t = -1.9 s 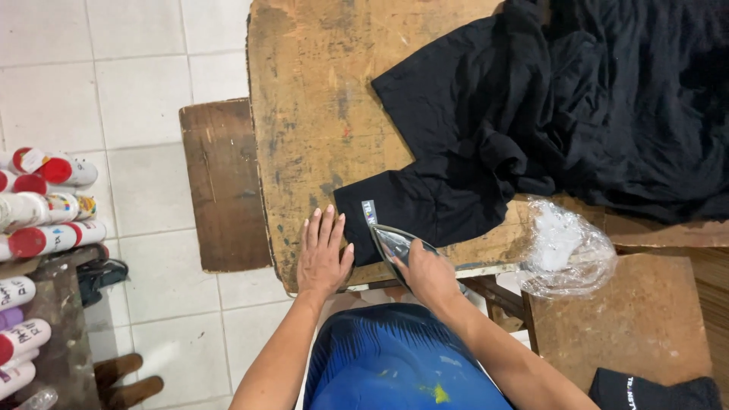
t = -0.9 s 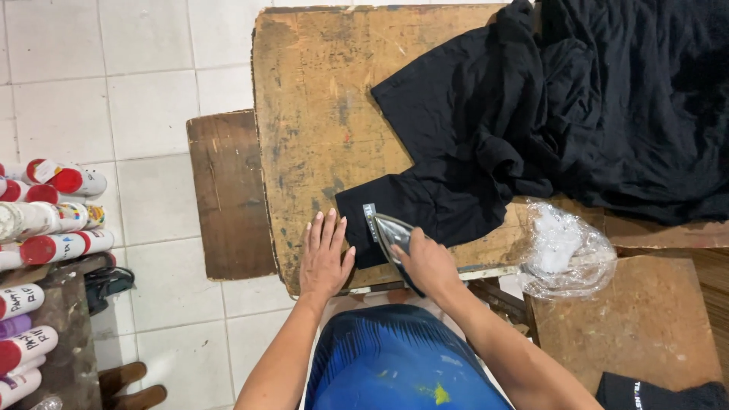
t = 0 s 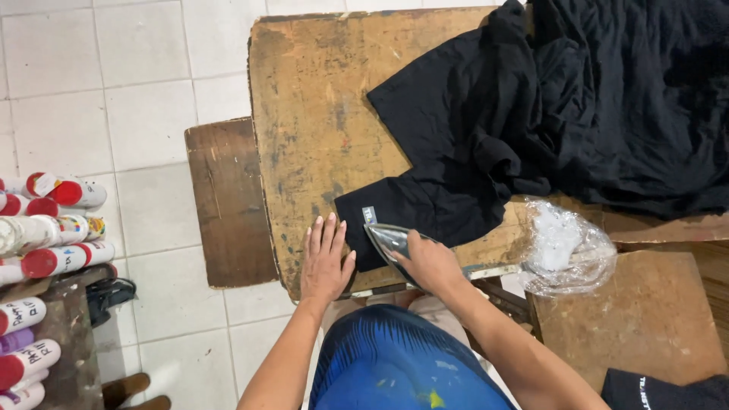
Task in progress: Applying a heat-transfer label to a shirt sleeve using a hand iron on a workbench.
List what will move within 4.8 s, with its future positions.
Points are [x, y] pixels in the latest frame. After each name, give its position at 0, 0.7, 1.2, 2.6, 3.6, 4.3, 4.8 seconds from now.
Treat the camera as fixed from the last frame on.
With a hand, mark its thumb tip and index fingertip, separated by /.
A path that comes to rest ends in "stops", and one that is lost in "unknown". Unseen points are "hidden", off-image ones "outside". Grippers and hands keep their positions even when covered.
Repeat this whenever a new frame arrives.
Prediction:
hand iron: [394, 246] [683, 386] [680, 380] hidden hidden [646, 372] [646, 372]
black shirt with sleeve label: [464, 148] [464, 148] [464, 148] [458, 154] [473, 149] [534, 76] [109, 197]
left hand: [354, 253]/[344, 222] [370, 270]/[343, 245] [367, 276]/[342, 249] [357, 236]/[340, 213] [354, 238]/[355, 231] outside/[30, 390] outside
right hand: [394, 254]/[416, 253] [693, 371]/[670, 382] [673, 390]/[651, 381] [495, 184]/[498, 185] [537, 183]/[535, 164] outside/[715, 21] unknown

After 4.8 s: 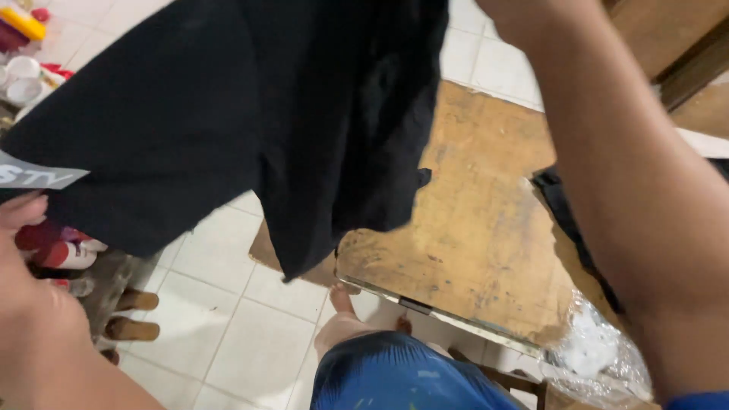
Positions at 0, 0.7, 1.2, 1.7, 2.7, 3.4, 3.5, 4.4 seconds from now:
black shirt with sleeve label: [279, 125] [293, 168] [325, 184] [320, 167] stops
left hand: [29, 211]/[47, 219] [214, 201]/[220, 202] [264, 186]/[269, 192] [240, 181]/[234, 179] [398, 286]/[393, 254] [399, 281]/[402, 241] [405, 277]/[409, 237] [586, 181]/[573, 170]

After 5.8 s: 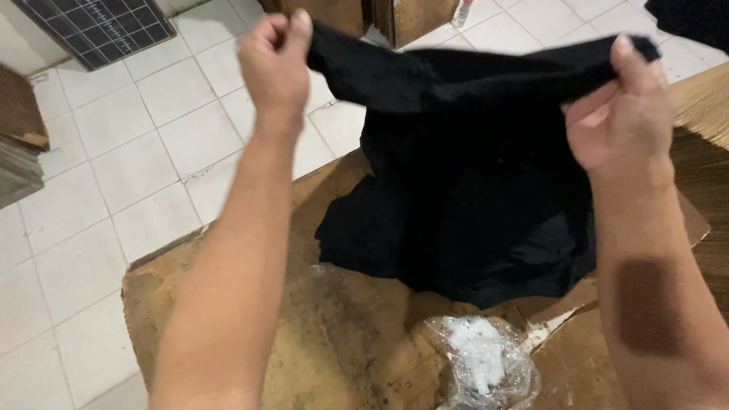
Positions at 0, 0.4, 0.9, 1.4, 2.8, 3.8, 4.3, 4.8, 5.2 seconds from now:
plain black shirt: [473, 131] [359, 202] [317, 173] [274, 162] [331, 286] [333, 274] [324, 272] [316, 283] [326, 279]
left hand: [304, 27]/[301, 49] outside outside outside outside [234, 396]/[237, 390] [272, 403]/[260, 374] outside outside
right hand: [610, 50]/[604, 31] [558, 230]/[550, 150] [383, 70]/[392, 57] [505, 187]/[493, 142] [404, 373]/[411, 369] [273, 359]/[265, 346] [287, 373]/[266, 359] outside [366, 403]/outside

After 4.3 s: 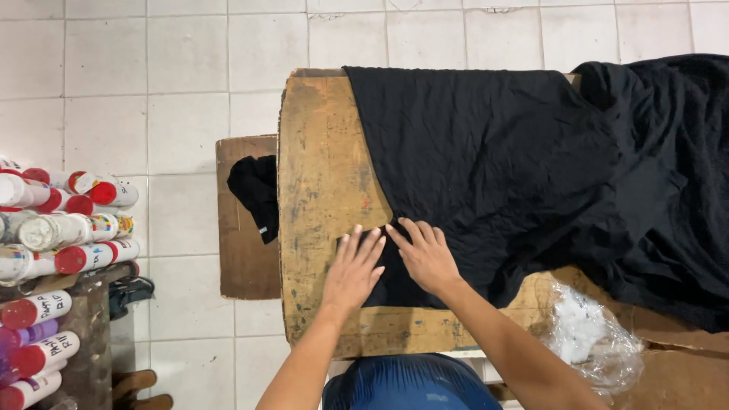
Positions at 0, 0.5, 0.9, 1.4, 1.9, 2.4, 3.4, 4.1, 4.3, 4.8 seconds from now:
hand iron: outside outside outside outside outside outside [358, 287] [364, 298] [370, 310] [386, 344]
plain black shirt: [469, 182] [457, 187] [467, 189] [453, 190] stops
left hand: [384, 268]/[385, 238] [339, 303]/[329, 306] [340, 304]/[337, 296] [396, 352]/[416, 317] [383, 372]/[402, 351] [395, 400]/[397, 377] [332, 306]/[328, 273] stops
right hand: [402, 251]/[391, 229] [433, 315]/[424, 302] [453, 312]/[422, 302] [469, 388]/[462, 366] outside outside [364, 284]/[379, 296] [370, 298]/[388, 314] [378, 310]/[395, 325] [393, 332]/[408, 345]

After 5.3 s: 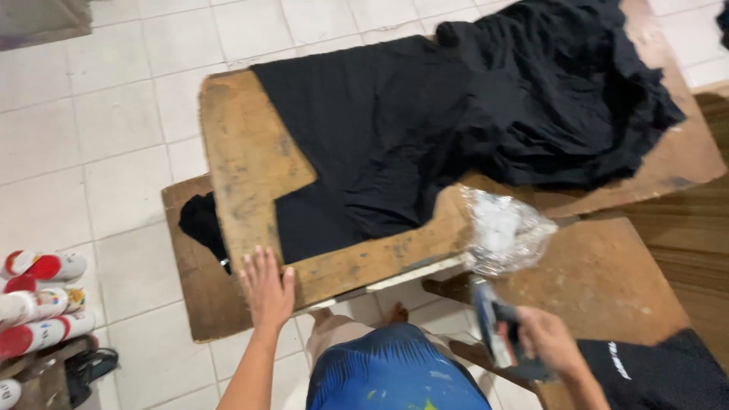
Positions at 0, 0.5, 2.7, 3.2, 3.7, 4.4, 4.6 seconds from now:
hand iron: [503, 331] [636, 307] hidden hidden hidden hidden hidden
plain black shirt: [367, 142] [367, 142] [462, 89] [443, 110] [424, 115] [421, 115] [416, 113]
left hand: [289, 271]/[268, 250] [302, 282]/[274, 265] [379, 148]/[348, 172] [293, 158]/[298, 155] [318, 209]/[314, 212] [316, 225]/[305, 218] [314, 228]/[304, 221]
right hand: [523, 309]/[507, 320] [640, 321]/[612, 309] unknown

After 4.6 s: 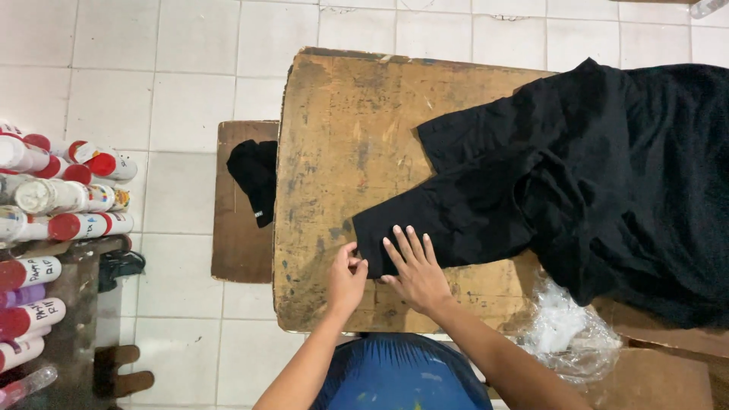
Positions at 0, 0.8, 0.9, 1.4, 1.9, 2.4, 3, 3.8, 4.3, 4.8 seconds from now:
left hand: [364, 261]/[356, 246] [363, 271]/[372, 258] [363, 265]/[372, 249] [366, 268]/[358, 253] [364, 271]/[358, 250] [367, 269]/[361, 250] [373, 265]/[364, 248] [372, 264]/[371, 243] stops
right hand: [383, 278]/[385, 240] [392, 254]/[397, 259] [388, 258]/[391, 261] [412, 262]/[410, 232] [386, 265]/[385, 232] [389, 262]/[393, 227] [373, 260]/[381, 264] [427, 249]/[426, 229] [418, 254]/[416, 228] [396, 258]/[395, 228]

